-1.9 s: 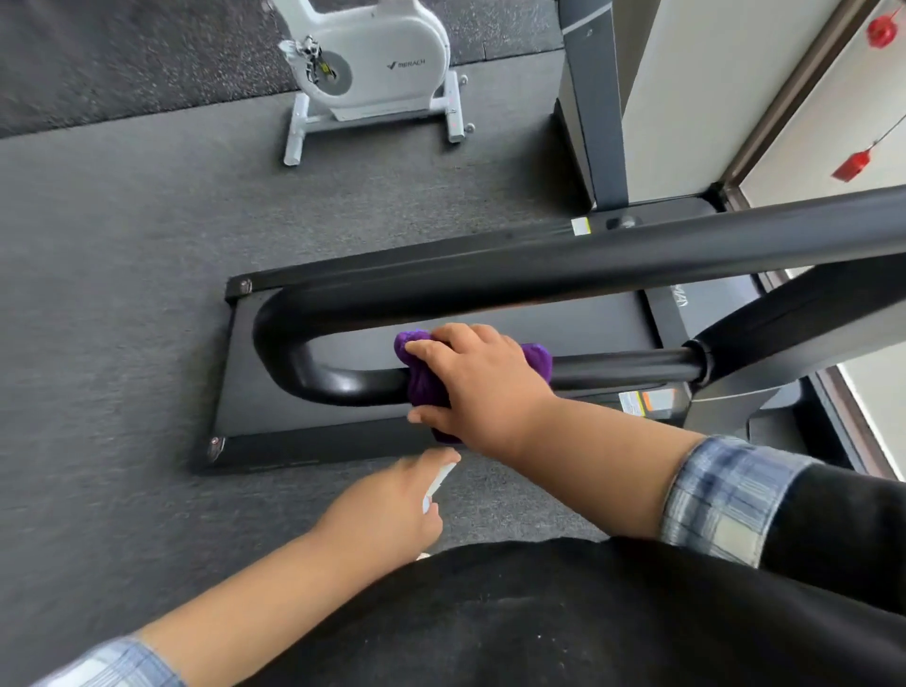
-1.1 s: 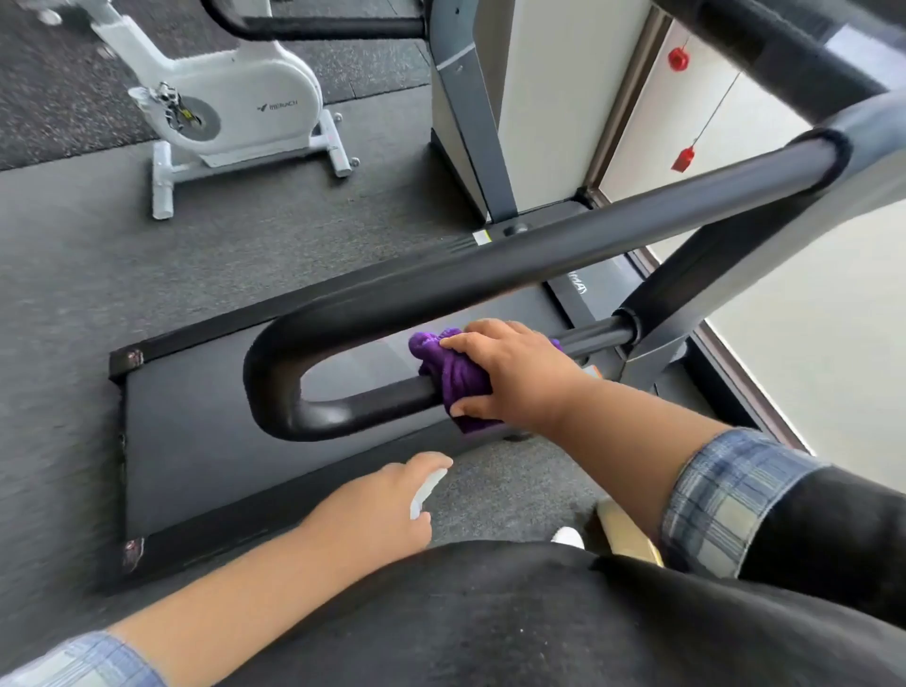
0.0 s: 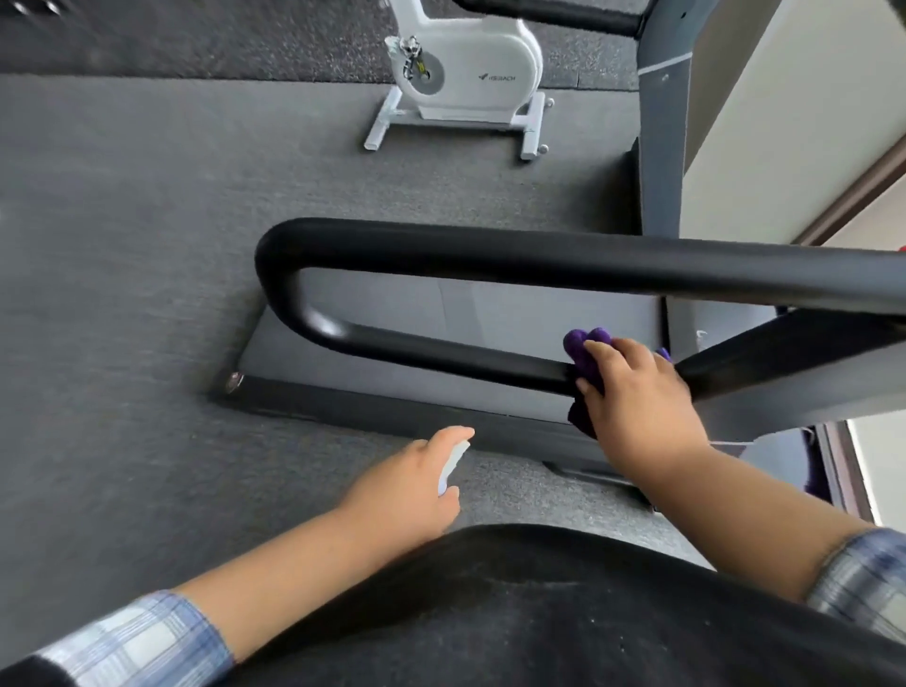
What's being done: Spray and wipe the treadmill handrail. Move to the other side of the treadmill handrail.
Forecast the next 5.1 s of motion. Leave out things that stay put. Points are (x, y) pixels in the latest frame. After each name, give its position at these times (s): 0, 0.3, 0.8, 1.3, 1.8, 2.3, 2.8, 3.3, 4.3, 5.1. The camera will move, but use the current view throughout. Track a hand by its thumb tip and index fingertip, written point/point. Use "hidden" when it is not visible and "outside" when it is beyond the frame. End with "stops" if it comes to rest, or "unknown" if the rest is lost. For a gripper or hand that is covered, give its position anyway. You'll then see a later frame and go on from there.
purple cleaning cloth: (586, 363) (525, 356) (352, 326) (308, 330) (400, 339) (555, 367) (576, 371) (346, 437) outside outside
small white spray bottle: (447, 475) (397, 480) (303, 453) (288, 409) (389, 428) (474, 436) (470, 449) (274, 486) outside outside
left hand: (455, 479)/(468, 420) (404, 484)/(416, 425) (313, 457)/(328, 401) (296, 423)/(326, 381) (388, 440)/(423, 413) (494, 448)/(522, 403) (494, 456)/(490, 393) (296, 476)/(284, 428) outside outside
right hand: (584, 380)/(593, 347) (518, 366)/(526, 334) (361, 311)/(370, 284) (288, 341)/(319, 295) (397, 359)/(402, 304) (550, 389)/(556, 330) (578, 393)/(577, 331) (334, 458)/(330, 381) outside outside

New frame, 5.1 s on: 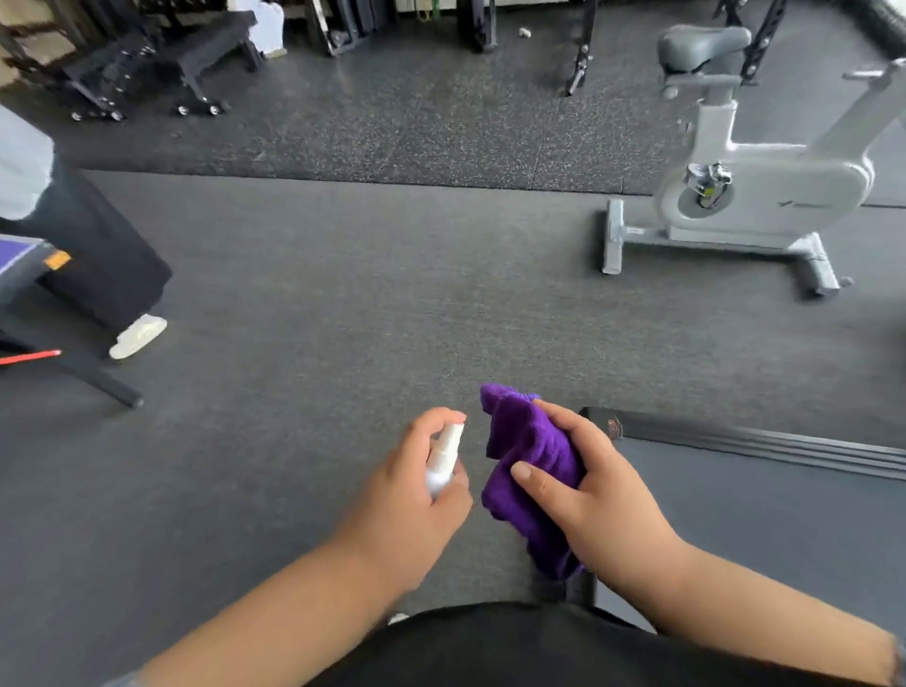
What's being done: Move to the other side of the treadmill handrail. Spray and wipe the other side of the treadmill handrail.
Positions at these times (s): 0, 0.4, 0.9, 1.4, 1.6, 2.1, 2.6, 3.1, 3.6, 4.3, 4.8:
purple cleaning cloth: (531, 462) (494, 305) (647, 136) (768, 74) (815, 47) outside outside outside outside outside outside
small white spray bottle: (439, 476) (431, 292) (593, 131) (726, 64) (788, 25) outside outside outside outside outside outside
left hand: (460, 471)/(469, 426) (455, 305)/(468, 256) (608, 146)/(632, 91) (741, 73)/(773, 29) (793, 42)/outside outside outside outside outside outside outside
right hand: (516, 468)/(533, 404) (478, 310)/(511, 266) (637, 135)/(667, 109) (761, 73)/(796, 53) (812, 42)/(853, 30) outside outside outside outside outside outside

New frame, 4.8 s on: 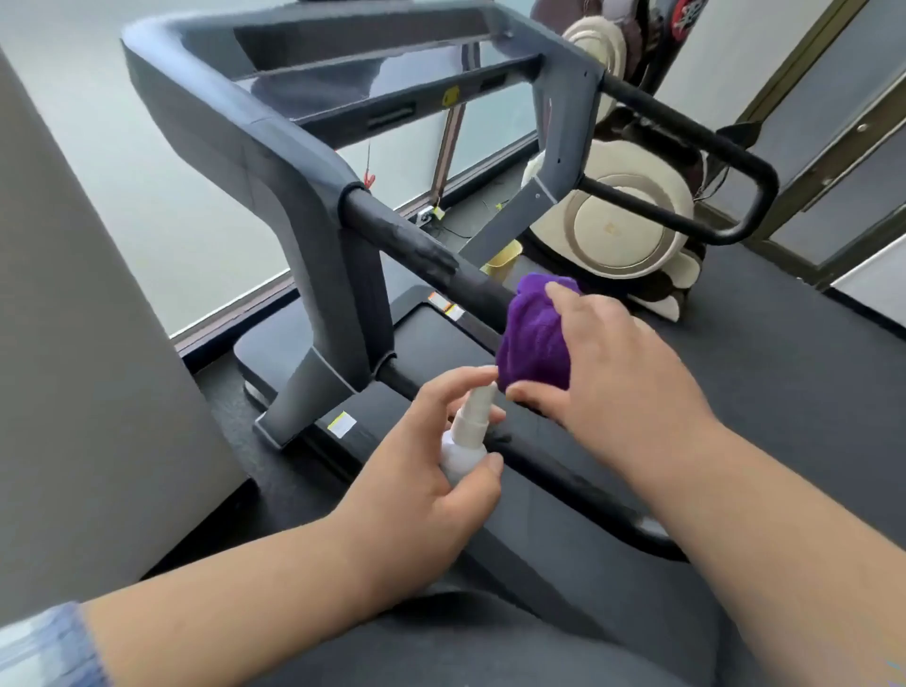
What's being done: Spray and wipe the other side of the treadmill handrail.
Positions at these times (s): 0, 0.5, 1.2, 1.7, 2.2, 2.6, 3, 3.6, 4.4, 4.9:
purple cleaning cloth: (535, 337) (349, 213) (341, 213) (391, 244) (395, 239) (372, 233) (384, 246) (361, 230) (420, 267) (545, 349)
small white spray bottle: (462, 455) (385, 432) (327, 405) (301, 395) (360, 415) (334, 398) (357, 429) (337, 482) (476, 535) (662, 577)
left hand: (494, 461)/(505, 379) (418, 434)/(416, 352) (365, 407)/(357, 320) (340, 396)/(324, 308) (395, 419)/(395, 336) (367, 403)/(362, 322) (395, 432)/(394, 347) (381, 481)/(375, 395) (505, 526)/(512, 449) (677, 561)/(697, 492)
right hand: (507, 388)/(557, 283) (327, 239)/(367, 149) (309, 228)/(367, 183) (364, 275)/(428, 217) (356, 265)/(416, 230) (359, 259)/(397, 196) (336, 241)/(389, 222) (332, 245)/(380, 198) (395, 256)/(423, 233) (532, 360)/(536, 313)

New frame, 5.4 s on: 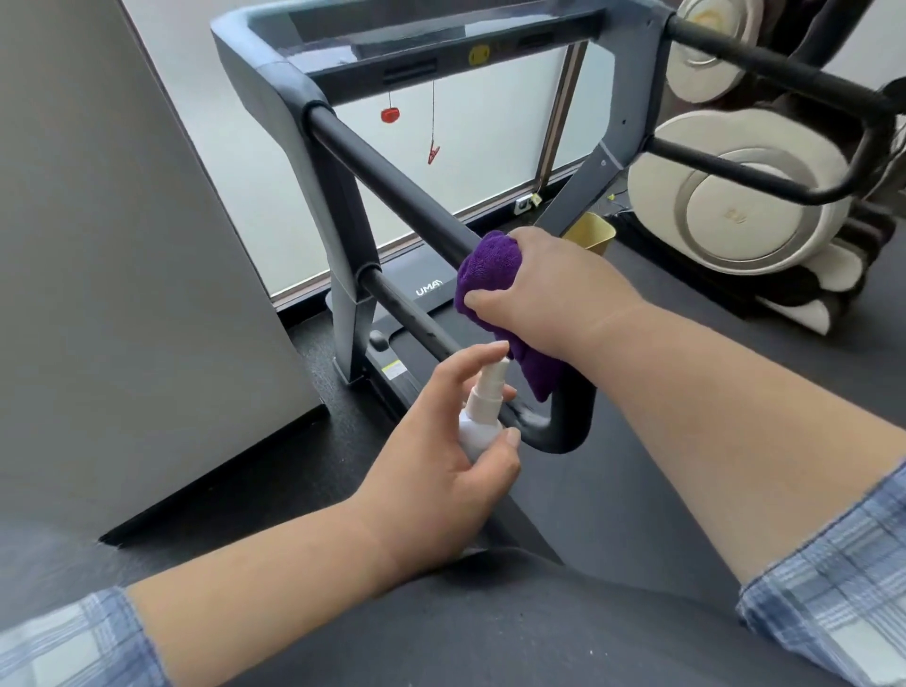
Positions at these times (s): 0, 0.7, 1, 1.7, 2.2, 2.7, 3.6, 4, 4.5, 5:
purple cleaning cloth: (493, 286) (575, 381) (583, 416) (562, 337) (581, 425) (543, 317) (358, 167) (314, 130) (307, 105) (311, 121)
small white spray bottle: (478, 431) (518, 504) (519, 497) (492, 489) (508, 475) (465, 443) (308, 247) (256, 203) (221, 194) (215, 218)
left hand: (511, 434)/(518, 354) (544, 504)/(586, 440) (546, 494)/(586, 429) (515, 485)/(550, 422) (534, 473)/(560, 408) (490, 440)/(503, 372) (346, 253)/(325, 175) (290, 214)/(270, 141) (255, 207)/(233, 131) (249, 229)/(227, 155)
right hand: (473, 291)/(502, 250) (535, 404)/(598, 335) (556, 428)/(609, 361) (527, 355)/(590, 296) (550, 444)/(598, 401) (505, 331)/(564, 274) (335, 189)/(387, 148) (287, 134)/(336, 114) (278, 86)/(319, 69) (286, 133)/(330, 118)

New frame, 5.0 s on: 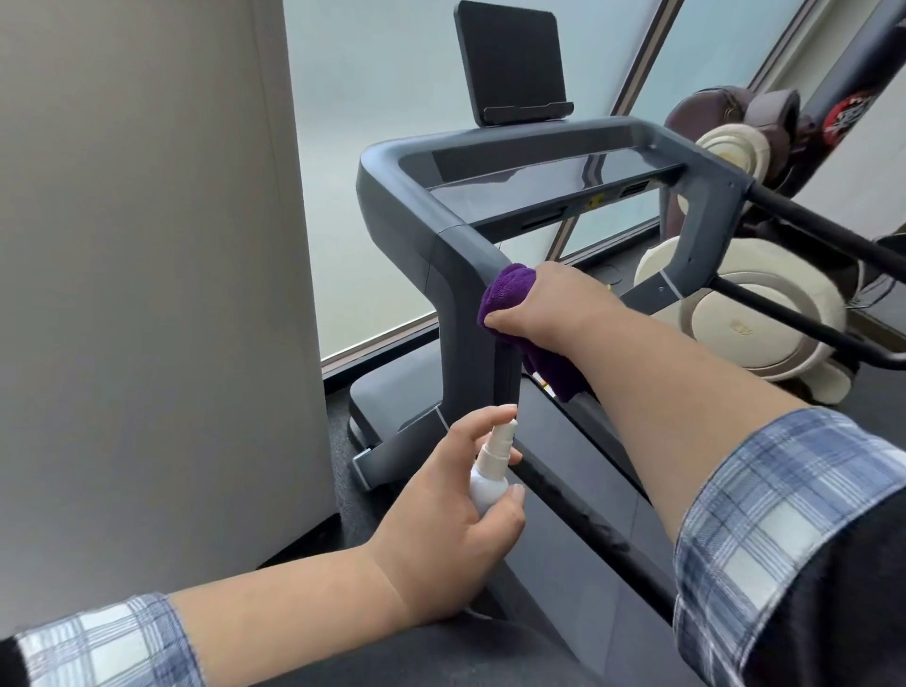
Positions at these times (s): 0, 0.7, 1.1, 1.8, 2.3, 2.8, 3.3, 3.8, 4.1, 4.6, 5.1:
purple cleaning cloth: (512, 305) (645, 422) (792, 547) outside outside (894, 652) (621, 490) (604, 520) (600, 527) (608, 565) (663, 623)
small white spray bottle: (487, 486) (716, 667) outside outside outside (605, 451) (546, 322) (551, 326) (556, 326) (606, 376) (710, 434)
left hand: (515, 491)/(525, 415) (743, 673)/(773, 586) outside outside outside (641, 448)/(664, 381) (560, 342)/(571, 297) (561, 347)/(574, 314) (563, 346)/(587, 311) (614, 400)/(652, 354) (713, 461)/(759, 418)
right hand: (487, 318)/(528, 299) (625, 444)/(654, 404) (780, 585)/(797, 513) outside outside outside (574, 544)/(638, 439) (552, 583)/(614, 472) (548, 588)/(609, 479) (548, 622)/(618, 508) (595, 673)/(678, 562)

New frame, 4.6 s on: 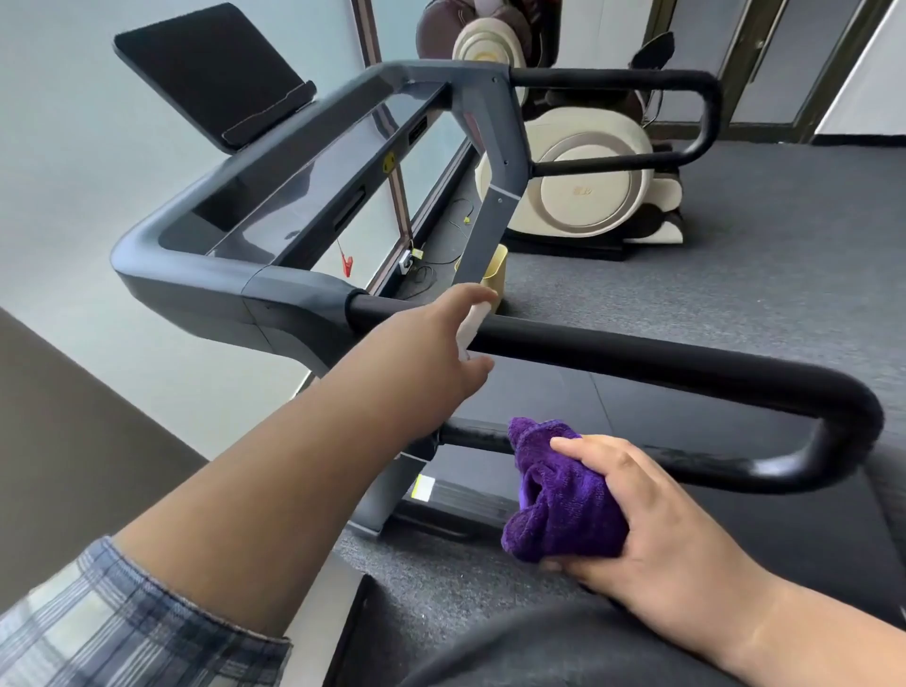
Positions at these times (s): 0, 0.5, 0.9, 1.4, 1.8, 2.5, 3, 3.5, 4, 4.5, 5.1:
purple cleaning cloth: (562, 499) (630, 510) (739, 527) outside (829, 398) (697, 377) (513, 353) (361, 322) (372, 326) (391, 318) (383, 318)
small white spray bottle: (469, 331) (575, 327) (700, 347) (711, 385) (712, 512) (803, 611) (624, 543) (430, 520) (309, 544) (294, 516) (342, 526)
left hand: (488, 349)/(492, 288) (590, 347)/(601, 288) (713, 365)/(730, 315) (743, 392)/(759, 316) (725, 503)/(736, 429) (796, 575)/(797, 506) (636, 519)/(618, 457) (459, 498)/(427, 438) (347, 518)/(303, 461) (334, 493)/(288, 434) (379, 505)/(338, 446)
right hand: (545, 585)/(542, 443) (605, 594)/(613, 451) (707, 610)/(723, 462) outside (809, 457)/(834, 342) (708, 419)/(682, 314) (518, 387)/(510, 300) (360, 358)/(375, 291) (372, 362)/(378, 285) (360, 342)/(374, 297) (345, 341)/(375, 316)

